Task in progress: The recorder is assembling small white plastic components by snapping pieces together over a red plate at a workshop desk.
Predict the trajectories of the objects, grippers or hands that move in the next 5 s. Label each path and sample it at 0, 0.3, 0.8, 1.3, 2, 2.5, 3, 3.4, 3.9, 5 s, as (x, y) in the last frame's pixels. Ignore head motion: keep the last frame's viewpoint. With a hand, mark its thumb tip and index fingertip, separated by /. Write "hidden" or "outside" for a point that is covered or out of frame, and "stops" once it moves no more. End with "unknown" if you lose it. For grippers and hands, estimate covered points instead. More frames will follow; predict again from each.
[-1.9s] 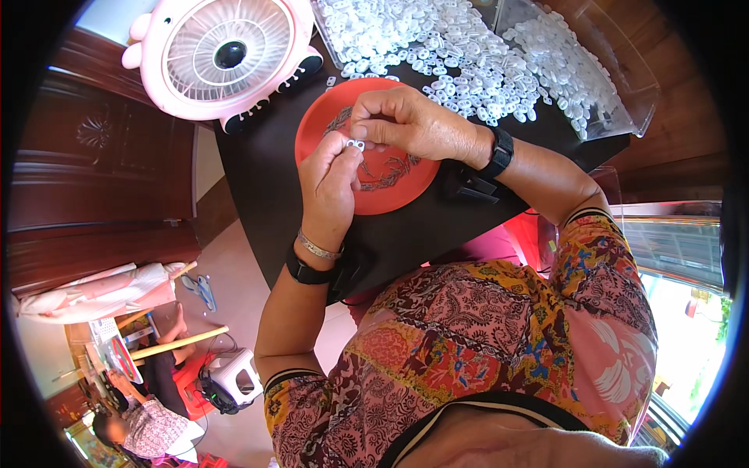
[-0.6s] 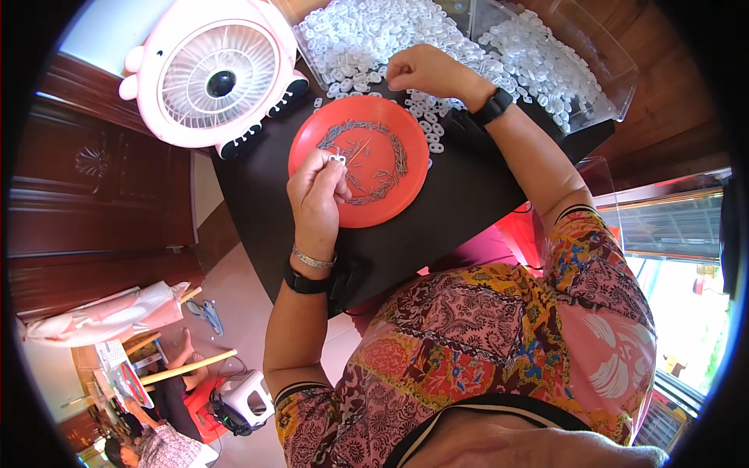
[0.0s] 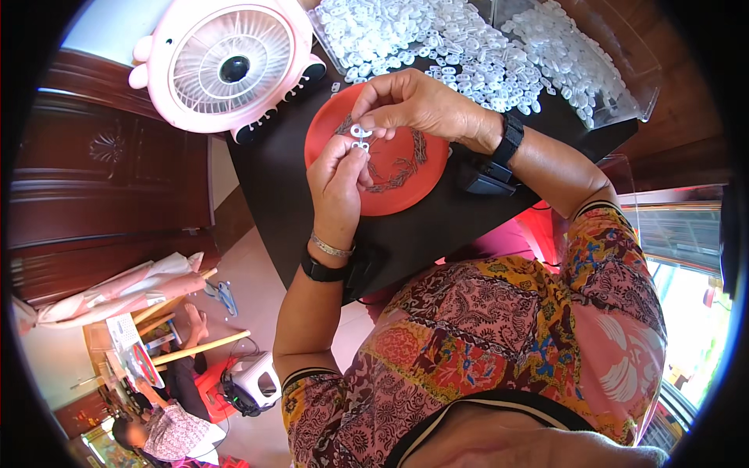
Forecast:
small white plastic insert: (360, 146) (359, 147) (361, 146) (354, 142) (364, 147) (366, 145) (362, 121) hidden hidden hidden
left hand: (357, 148)/(366, 160) (356, 149)/(365, 160) (356, 148)/(366, 159) (352, 147)/(363, 158) (347, 141)/(367, 141) (350, 144)/(373, 146) (350, 144)/(373, 151) (356, 141)/(376, 149) stops
right hand: (363, 124)/(356, 123) (363, 121)/(356, 119) (363, 125)/(357, 124) (365, 147)/(355, 136) (369, 161)/(351, 138) (372, 159)/(363, 141) (388, 119)/(382, 103) outside (428, 67)/(428, 64) (376, 138)/(370, 133)

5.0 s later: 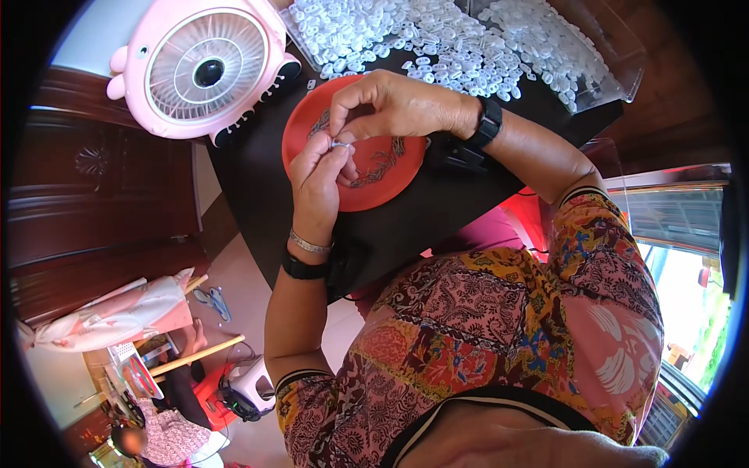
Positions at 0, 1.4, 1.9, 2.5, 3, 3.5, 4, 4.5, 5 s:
red plate: (355, 143) (361, 114) stops
small white plastic insert: (341, 144) (309, 137) (309, 137) (310, 137) (308, 142) (289, 142) (281, 140) stops
left hand: (338, 146)/(350, 152) (306, 139)/(321, 142) unknown
right hand: (346, 138)/(340, 133) (381, 89)/(378, 84) (383, 97)/(377, 88) (383, 138)/(378, 126) (366, 128)/(351, 119) (353, 139)/(346, 133) (345, 140)/(334, 129) (329, 127)/(320, 121) (324, 127)/(316, 117)

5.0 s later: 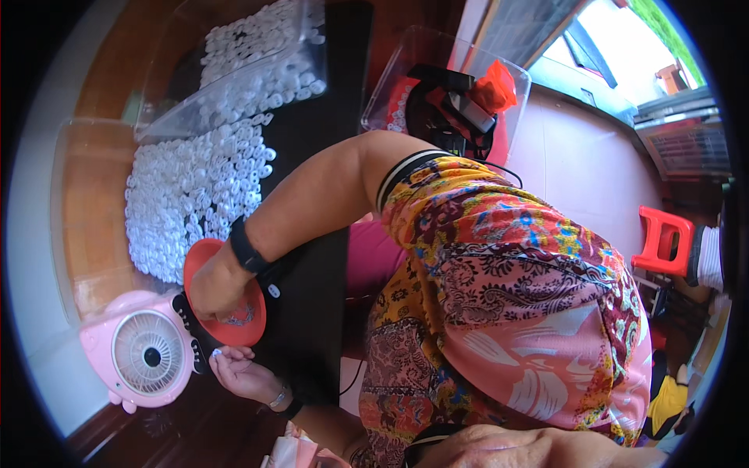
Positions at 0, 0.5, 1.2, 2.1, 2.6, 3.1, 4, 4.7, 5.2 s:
small white plastic insert: (217, 352) (224, 337) (233, 329) (233, 325) (234, 324) (226, 337) (225, 337) (232, 329) (232, 327)
left hand: (216, 356)/(223, 352) (225, 340)/(235, 335) (232, 335)/(244, 326) (233, 330)/(242, 323) (235, 328)/(246, 323) (225, 343)/(235, 331) (226, 342)/(236, 334) (232, 334)/(243, 331) (232, 332)/(246, 331)
right hand: (225, 321)/(218, 315) (215, 323)/(219, 308) (218, 339)/(231, 326) (176, 249)/(175, 239) (203, 216)/(196, 216) (216, 326)/(212, 325) (221, 331)/(222, 332) (217, 325)/(213, 325) (224, 325)/(219, 326)

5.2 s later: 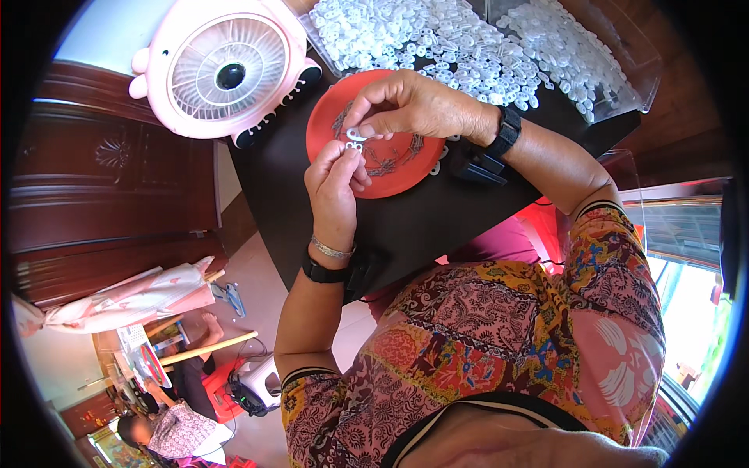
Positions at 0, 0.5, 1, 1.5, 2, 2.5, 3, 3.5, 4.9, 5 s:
small white plastic insert: (353, 146) (350, 143) (353, 147) (352, 152) (355, 152) (345, 150) (352, 150) (347, 146) (403, 156) (403, 156)
white oval plastic shell: (356, 135) (350, 139) (353, 145) (353, 150) (355, 151) (345, 148) (352, 147) (347, 145) (331, 143) (333, 142)
left hand: (348, 150)/(359, 163) (345, 150)/(360, 152) (337, 145)/(360, 143) (333, 148)/(361, 145) (336, 153)/(360, 147) (332, 154)/(351, 152) (337, 151)/(355, 154) (335, 148)/(356, 152) (317, 149)/(337, 152) (321, 148)/(341, 152)
right hand: (363, 136)/(349, 131) (364, 152)/(347, 141) (368, 161)/(344, 145) (364, 169)/(347, 143) (365, 174)/(347, 150) (361, 174)/(342, 148) (361, 162)/(349, 152) (361, 158)/(349, 153) (368, 141)/(361, 132) (365, 142)/(358, 133)

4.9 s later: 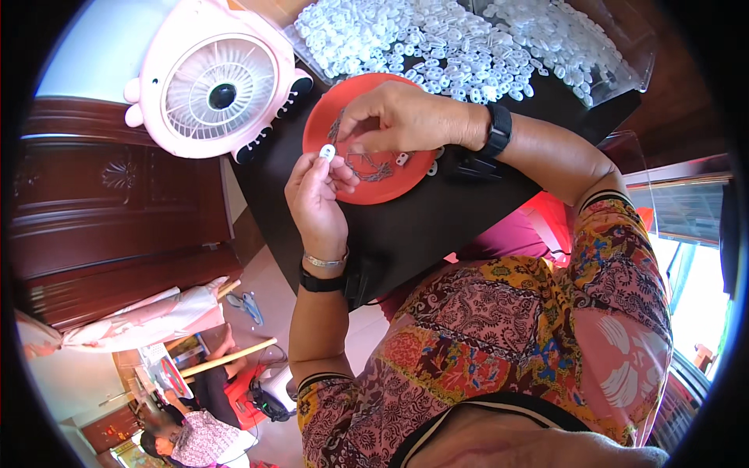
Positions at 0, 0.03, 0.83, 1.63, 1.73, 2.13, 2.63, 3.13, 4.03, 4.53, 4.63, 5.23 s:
white oval plastic shell: (328, 152) (330, 151) (325, 153) (331, 152) (332, 151) (327, 151) (330, 148) (333, 149) (340, 156) (347, 161) stops
wooden toothpick: hidden hidden hidden hidden hidden hidden (350, 149) (352, 153) (356, 160) (358, 164) hidden hidden
left hand: (314, 159)/(335, 160) (318, 158)/(339, 159) (320, 156)/(342, 164) (325, 156)/(345, 164) (326, 156)/(345, 163) (321, 154)/(344, 161) (325, 152)/(347, 156) (329, 154)/(347, 158) (336, 161)/(350, 172) (338, 164)/(346, 183) stops
right hand: (365, 146)/(358, 138) (362, 147)/(354, 139) (381, 134)/(370, 127) (395, 129)/(395, 118) (397, 129)/(398, 118) (376, 129)/(369, 118) (363, 151)/(358, 147) (367, 152)/(360, 149) (367, 148)/(359, 148) (382, 148)/(367, 149) (377, 146)/(366, 145) (371, 145)/(366, 141)

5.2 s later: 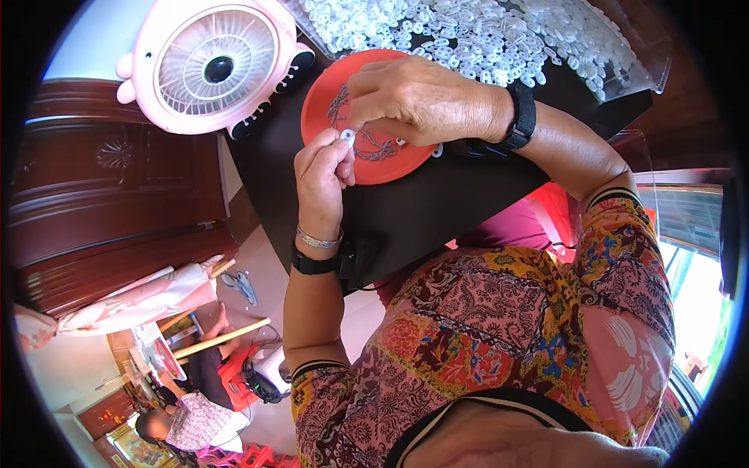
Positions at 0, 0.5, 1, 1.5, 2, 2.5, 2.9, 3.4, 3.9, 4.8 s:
white oval plastic shell: (348, 137) (344, 137) (347, 137) (352, 142) (354, 149) (359, 150) (354, 149) (342, 134) (334, 130) (404, 120)
wooden toothpick: hidden hidden hidden hidden hidden hidden (370, 166) (365, 136) (377, 113) (364, 119)
left hand: (340, 141)/(345, 164) (336, 140)/(343, 162) (341, 140)/(346, 162) (342, 143)/(347, 168) (342, 147)/(344, 171) (345, 151)/(349, 174) (346, 149)/(349, 172) (333, 138)/(345, 159) (329, 135)/(342, 150) (352, 137)/(360, 146)

